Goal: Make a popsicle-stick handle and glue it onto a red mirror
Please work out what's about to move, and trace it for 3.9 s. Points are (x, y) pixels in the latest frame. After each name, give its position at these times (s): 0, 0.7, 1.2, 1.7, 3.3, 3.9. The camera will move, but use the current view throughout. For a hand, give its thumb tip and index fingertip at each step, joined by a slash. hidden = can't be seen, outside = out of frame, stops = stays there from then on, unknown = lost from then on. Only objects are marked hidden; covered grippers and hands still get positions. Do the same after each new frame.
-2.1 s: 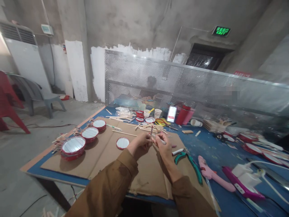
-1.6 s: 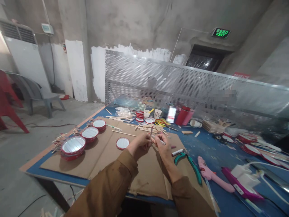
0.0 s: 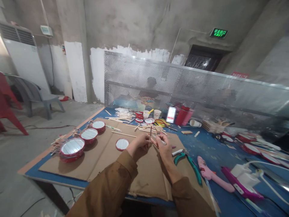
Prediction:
left hand: (151, 144)/(151, 145) (151, 144)/(151, 145) (152, 144)/(151, 145) (151, 144)/(151, 145) (152, 140)/(150, 143) (150, 137)/(149, 141)
right hand: (156, 136)/(156, 139) (154, 136)/(154, 139) (154, 136)/(154, 139) (154, 136)/(154, 139) (160, 134)/(157, 134) (168, 137)/(171, 139)

